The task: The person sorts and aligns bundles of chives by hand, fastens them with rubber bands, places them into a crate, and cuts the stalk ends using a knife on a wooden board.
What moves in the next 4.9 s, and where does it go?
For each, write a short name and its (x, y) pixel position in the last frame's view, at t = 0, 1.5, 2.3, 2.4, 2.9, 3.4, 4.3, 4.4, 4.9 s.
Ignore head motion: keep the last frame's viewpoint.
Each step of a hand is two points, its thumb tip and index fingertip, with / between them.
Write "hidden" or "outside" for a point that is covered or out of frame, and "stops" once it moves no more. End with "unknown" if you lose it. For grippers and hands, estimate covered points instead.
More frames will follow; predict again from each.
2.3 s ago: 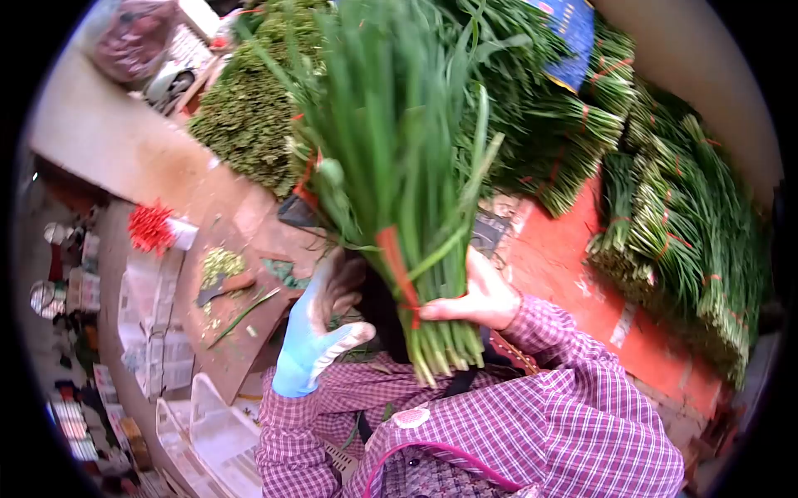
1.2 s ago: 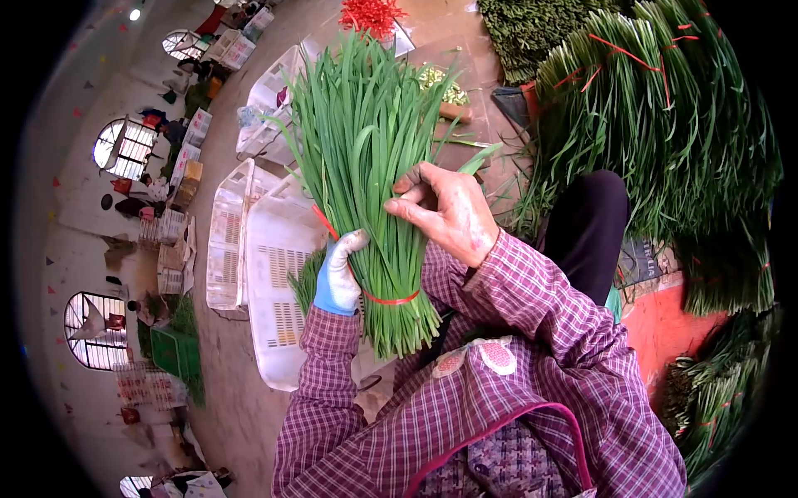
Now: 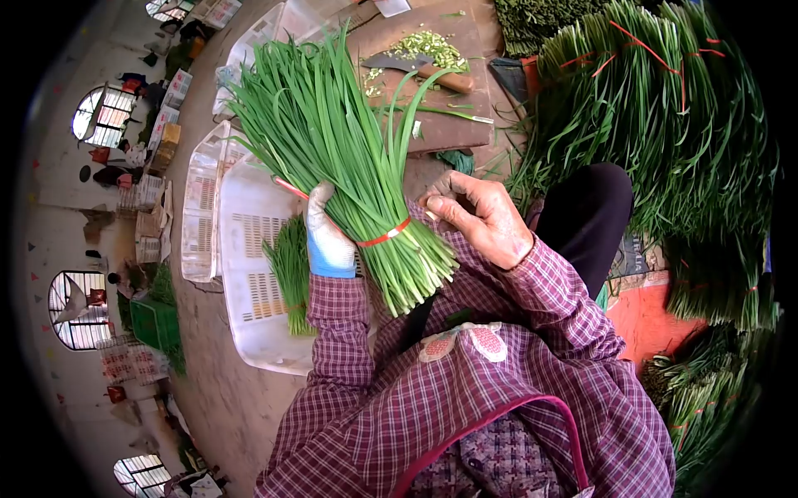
chive bundle tied with a red band: (347, 174) (351, 166) (359, 182) (353, 185) (344, 139) (340, 143) (388, 129) (384, 133) (353, 158)
left hand: (324, 185)/(333, 164) (341, 205)/(351, 183) (328, 196)/(340, 180) (329, 196)/(341, 180) (344, 197)/(349, 175) (318, 186)/(329, 164) (316, 231)/(327, 181) (320, 230)/(357, 192) (350, 211)/(389, 169)
right hand: (432, 203)/(430, 202) (401, 128)/(410, 125) (409, 89)/(418, 79) (502, 26)/(502, 23) (370, 144)/(401, 90) (408, 126)/(427, 101) (410, 207)/(442, 123) (406, 206)/(430, 124) (385, 225)/(391, 143)

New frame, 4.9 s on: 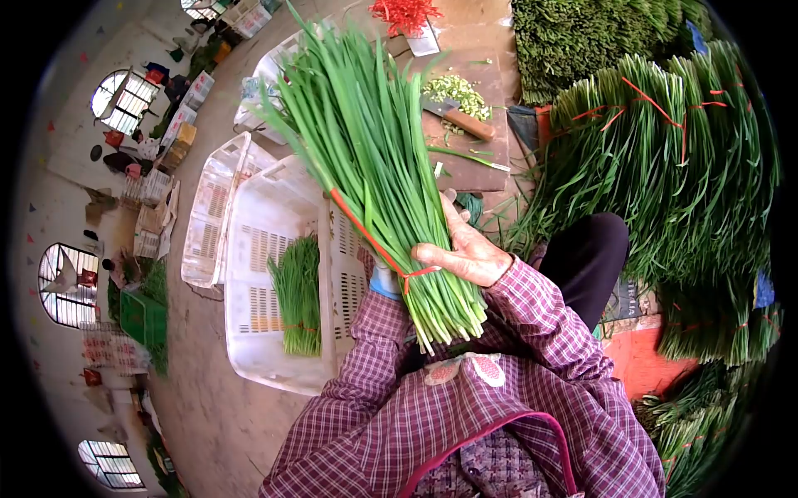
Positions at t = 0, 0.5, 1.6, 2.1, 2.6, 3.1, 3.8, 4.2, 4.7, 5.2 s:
chive bundle tied with a red band: (387, 189) (384, 190) (381, 195) (369, 187) (377, 186) (366, 184) (365, 175) (356, 187) (355, 188) (352, 196)
left hand: (376, 238)/(414, 204) (362, 237)/(394, 200) (367, 226)/(392, 200) (368, 224)/(376, 203) (385, 227)/(396, 204) (380, 224)/(386, 200) (360, 231)/(363, 214) (350, 254)/(336, 224) (341, 261)/(337, 233) (338, 272)/(329, 239)
right hand: (416, 253)/(424, 180) (450, 212)/(461, 179) (432, 217)/(438, 218) (499, 241)/(476, 242) (430, 229)/(431, 220) (427, 231)/(434, 222) (482, 179)/(487, 157) (440, 139)/(441, 129) (420, 183)/(426, 157) (467, 126)/(479, 119)

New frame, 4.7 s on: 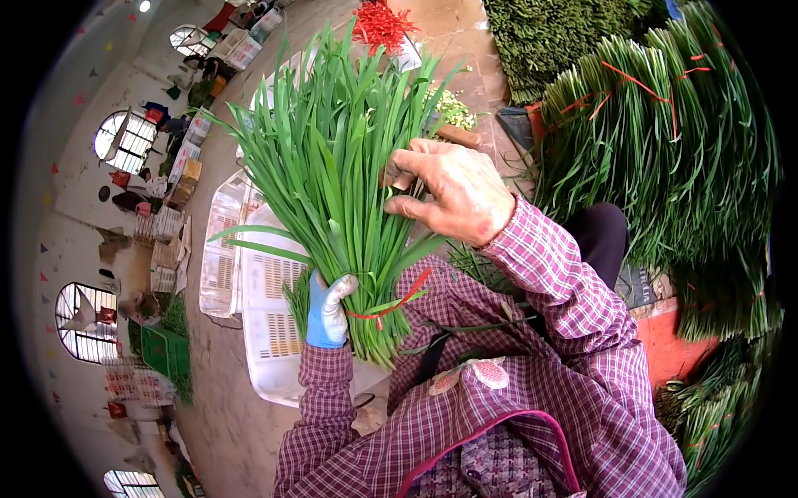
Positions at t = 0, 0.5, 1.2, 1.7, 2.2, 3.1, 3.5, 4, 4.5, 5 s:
chive bundle tied with a red band: (349, 212) (348, 219) (349, 230) (350, 231) (353, 233) (357, 234) (360, 235) stops
left hand: (343, 282)/(338, 256) (342, 292)/(332, 262) (336, 303)/(324, 274) (335, 306)/(321, 275) (343, 308)/(321, 270) (344, 310)/(333, 293) (351, 303)/(347, 293) (355, 303)/(352, 291) (355, 300)/(350, 287) (343, 300)/(338, 286)
right hand: (399, 203)/(402, 177) (430, 144)/(444, 134) (394, 196)/(395, 169) (390, 210)/(391, 168) (387, 218)/(393, 183) (460, 148)/(466, 139) (391, 192)/(400, 175) (381, 208)/(394, 177) (380, 215)/(398, 195) (390, 212)/(398, 203)

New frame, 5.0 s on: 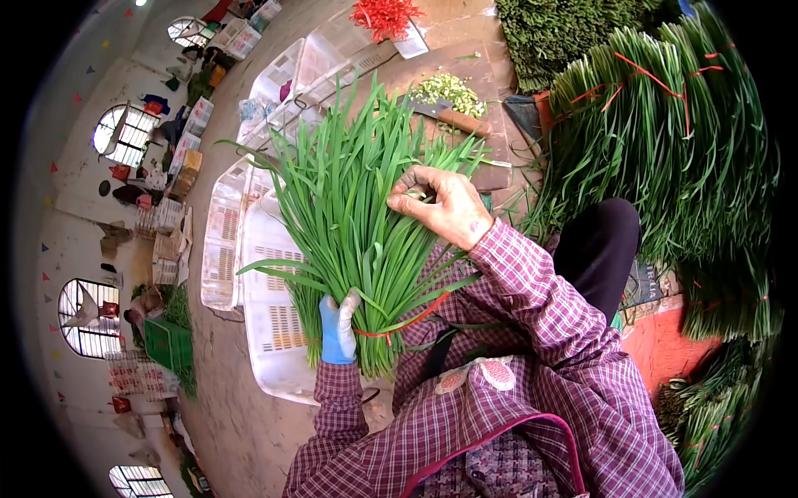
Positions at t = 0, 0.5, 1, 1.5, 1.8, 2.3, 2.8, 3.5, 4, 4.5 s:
chive bundle tied with a red band: (364, 234) (366, 234) (369, 236) (369, 229) (375, 234) (380, 235) (380, 235) (369, 221) (352, 234) (349, 227)
left hand: (347, 297)/(341, 281) (355, 296)/(346, 284) (340, 295)/(341, 285) (360, 288)/(352, 277) (365, 289)/(360, 279) (373, 288)/(357, 268) (374, 291)/(358, 272) (365, 281)/(351, 259) (339, 281)/(332, 261) (342, 270)/(329, 249)
right hand: (397, 206)/(405, 196) (397, 181)/(403, 153) (392, 208)/(398, 188) (410, 170)/(416, 163) (492, 105)/(491, 115) (390, 189)/(393, 176) (384, 200)/(393, 188) (367, 269)/(355, 224) (399, 242)/(396, 214) (384, 246)/(383, 233)

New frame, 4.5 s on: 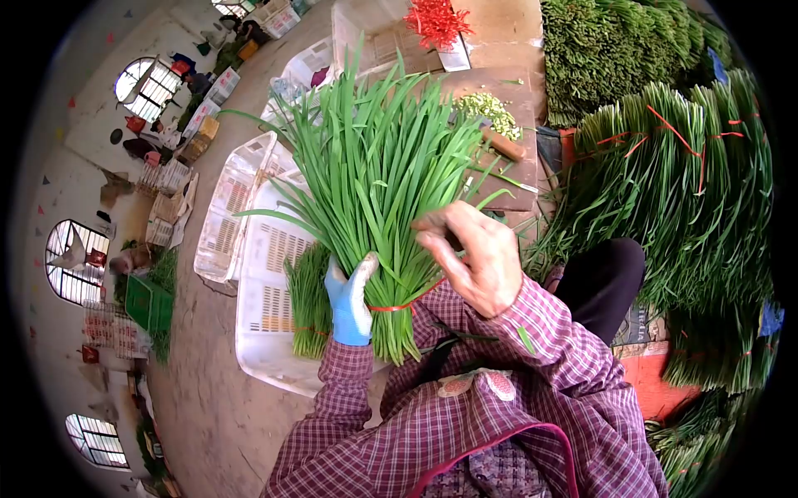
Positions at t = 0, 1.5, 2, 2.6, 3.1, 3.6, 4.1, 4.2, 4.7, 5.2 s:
chive bundle tied with a red band: (380, 218) (450, 221) (410, 209) (432, 196) (448, 215) (463, 203) (459, 222) (453, 219) (446, 161) (514, 168)
left hand: (367, 259)/(355, 237) (433, 269)/(433, 241) (388, 258)/(391, 244) (431, 249)/(426, 231) (404, 248)/(414, 233) (446, 290)/(424, 196) (399, 261)/(434, 249) (397, 264)/(434, 248) (435, 201)/(448, 188) (361, 248)/(362, 257)
right hand: (429, 239)/(431, 227) (443, 230)/(452, 223) (520, 225)/(532, 201) (458, 229)/(468, 207) (483, 213)/(481, 199) (499, 187)/(480, 183) (463, 200)/(445, 197) (470, 191)/(452, 181) (486, 235)/(479, 205) (533, 184)/(516, 177)

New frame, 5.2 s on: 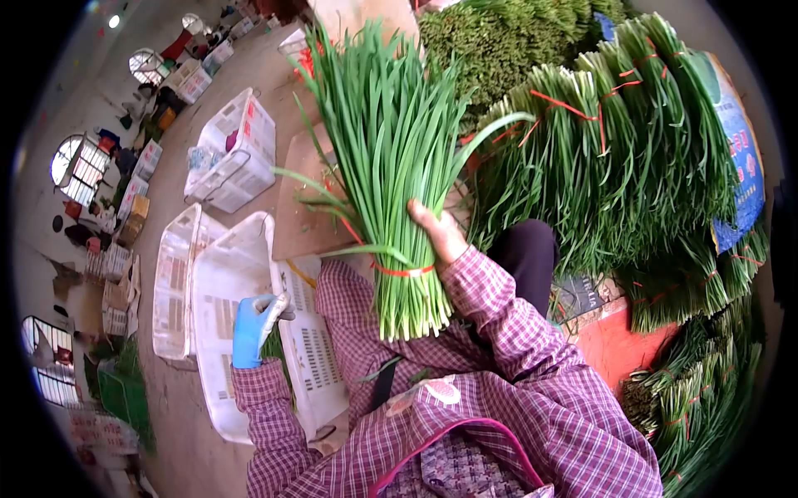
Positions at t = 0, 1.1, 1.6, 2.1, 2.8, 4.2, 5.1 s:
chive bundle tied with a red band: (393, 193) (285, 248) (263, 252) (263, 253) (272, 240) (290, 220) (273, 247)
left hand: (284, 297)/(289, 305) (289, 255)/(315, 236) (267, 260)/(280, 243) (263, 264)/(282, 246) (286, 273)/(297, 250) (274, 267)/(278, 244) (256, 298)/(264, 285)
right hand: (410, 202)/(401, 200) (346, 280)/(347, 255) (354, 307)/(340, 286) (365, 357)/(364, 345) (324, 268)/(329, 258) (319, 219)/(319, 202) (428, 118)/(433, 106)

